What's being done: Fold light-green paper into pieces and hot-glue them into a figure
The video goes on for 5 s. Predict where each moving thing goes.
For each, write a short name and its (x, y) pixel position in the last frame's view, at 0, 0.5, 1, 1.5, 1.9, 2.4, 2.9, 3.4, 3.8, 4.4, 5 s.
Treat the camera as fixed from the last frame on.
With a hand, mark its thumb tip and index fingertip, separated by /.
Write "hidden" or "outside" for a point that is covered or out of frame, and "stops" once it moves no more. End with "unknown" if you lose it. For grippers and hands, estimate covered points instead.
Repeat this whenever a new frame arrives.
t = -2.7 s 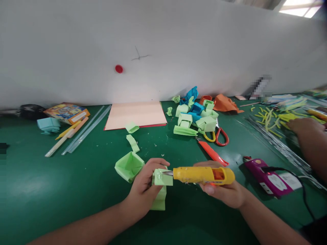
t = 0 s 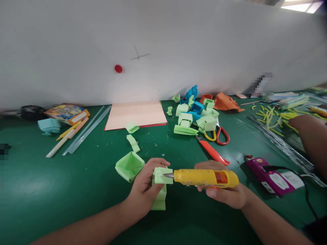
yellow hot glue gun: (205, 178) (206, 178) (207, 180) (208, 178) (207, 177) (207, 177) (208, 180) (209, 180) (209, 178) (210, 181) (212, 179)
right hand: (208, 195)/(203, 195) (208, 195)/(205, 195) (209, 195)/(207, 195) (208, 194)/(209, 194) (207, 193)/(207, 193) (206, 192)/(210, 192) (208, 195)/(213, 194) (210, 196)/(213, 195) (208, 192)/(215, 192) (211, 194)/(214, 195) (215, 194)/(213, 195)

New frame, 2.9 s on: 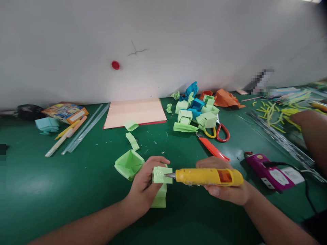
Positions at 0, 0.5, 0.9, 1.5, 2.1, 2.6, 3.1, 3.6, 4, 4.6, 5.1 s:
yellow hot glue gun: (208, 177) (209, 178) (209, 175) (210, 178) (212, 176) (212, 175) (211, 176) (211, 175) (214, 175) (211, 170) (213, 173)
right hand: (207, 192)/(212, 191) (209, 193)/(213, 192) (208, 189)/(214, 189) (211, 192)/(214, 192) (215, 192)/(213, 192) (214, 191)/(211, 192) (212, 191)/(215, 192) (211, 189)/(216, 190) (216, 190)/(210, 190) (210, 186)/(213, 185) (210, 186)/(215, 188)

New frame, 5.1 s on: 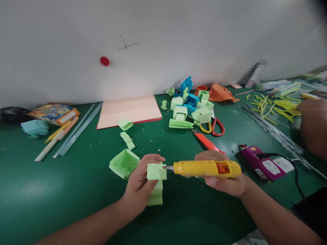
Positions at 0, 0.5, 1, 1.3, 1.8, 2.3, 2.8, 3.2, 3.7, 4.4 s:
yellow hot glue gun: (206, 169) (205, 168) (203, 169) (202, 168) (206, 149) (184, 161) (154, 174) stops
long folded light-green paper piece: (156, 181) (156, 181) (157, 181) (157, 181) (156, 184) (156, 191) (145, 191) (146, 201) (160, 172) (133, 157)
left hand: (157, 172)/(163, 171) (157, 172)/(163, 171) (158, 172)/(164, 171) (157, 172)/(163, 173) (157, 173)/(162, 174) (157, 183)/(163, 182) (143, 187)/(152, 182) (143, 195)/(152, 174) (120, 207)/(137, 208) (124, 181)/(118, 154)
right hand: (204, 182)/(209, 183) (204, 182)/(210, 185) (201, 182)/(209, 181) (201, 182)/(210, 181) (198, 155)/(199, 154) (191, 166)/(185, 146) (157, 196)/(152, 180) (148, 191)/(142, 183) (155, 162)/(160, 168) (129, 161)/(141, 162)

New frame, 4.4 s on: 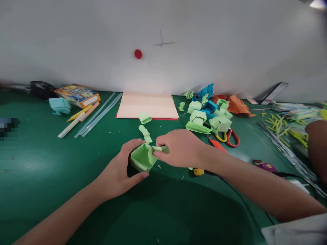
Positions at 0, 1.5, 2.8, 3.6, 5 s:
long folded light-green paper piece: (160, 149) (156, 156) (158, 155) (156, 156) (159, 148)
open light-green paper box: (143, 158) (147, 163) (148, 163) stops
left hand: (144, 170)/(143, 143) (146, 173)/(143, 154) (147, 175)/(148, 163) (149, 173)/(148, 164) (154, 172)/(146, 162)
right hand: (156, 152)/(166, 154) (164, 153)/(152, 161) (154, 154)/(148, 156) (155, 153)/(149, 153) (165, 146)/(158, 136)

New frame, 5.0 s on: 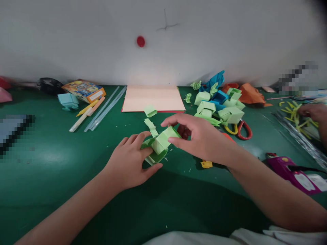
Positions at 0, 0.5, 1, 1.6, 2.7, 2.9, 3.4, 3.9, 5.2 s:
yellow hot glue gun: (207, 163) (207, 163) (207, 163) (207, 163) (207, 163) (207, 163) (207, 163) (208, 154) (205, 170)
long folded light-green paper piece: (165, 140) (164, 138) (166, 138) (163, 141) (158, 154) (157, 157) (156, 157) (157, 159) (155, 161)
open light-green paper box: (155, 153) (154, 152) (154, 151) (154, 153) (156, 163) (156, 165) (160, 162) stops
left hand: (160, 163)/(151, 154) (156, 162)/(153, 157) (153, 160)/(152, 147) (153, 163)/(150, 144) (150, 157)/(153, 149) (153, 157)/(155, 155) (148, 157)/(154, 156) (148, 158)/(154, 156) (152, 162)/(154, 153)
right hand: (171, 138)/(163, 128) (170, 136)/(162, 126) (171, 135)/(163, 125) (168, 144)/(158, 131) (160, 152)/(155, 149) (160, 155)/(151, 158) (214, 156)/(204, 134) (215, 161)/(205, 148) (213, 185)/(188, 178)

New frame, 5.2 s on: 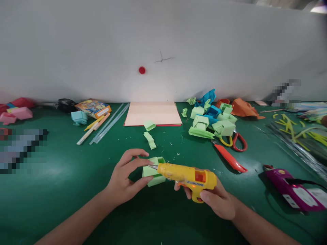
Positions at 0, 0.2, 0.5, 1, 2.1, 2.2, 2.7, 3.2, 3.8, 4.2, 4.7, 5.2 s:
yellow hot glue gun: (190, 178) (188, 176) (190, 174) (192, 169) (191, 154) (193, 155) (191, 163) (199, 168) (202, 167) (198, 156) (191, 158) (186, 166)
long folded light-green paper piece: (150, 170) (149, 167) (155, 150) (155, 150) (155, 150) (155, 150) (155, 150) (155, 150) (155, 150) (155, 150) (152, 155) (152, 158)
left hand: (149, 173)/(151, 164) (148, 172)/(150, 161) (140, 170)/(145, 150) (163, 170)/(182, 166) (175, 149)/(190, 147) (176, 149)/(192, 148) (177, 149)/(195, 149) (183, 153)/(205, 149) (189, 153)/(210, 151) (142, 137)/(143, 121) (154, 150)/(150, 151) (152, 154)/(154, 152)
right hand: (200, 193)/(179, 187) (199, 193)/(180, 189) (200, 190)/(180, 185) (195, 180)/(180, 182) (194, 164)/(177, 162) (203, 164)/(176, 157) (193, 156)/(180, 159) (196, 160)/(185, 165) (204, 165)/(197, 165) (207, 163)/(186, 162) (200, 161)/(185, 165) (198, 170)/(181, 174)

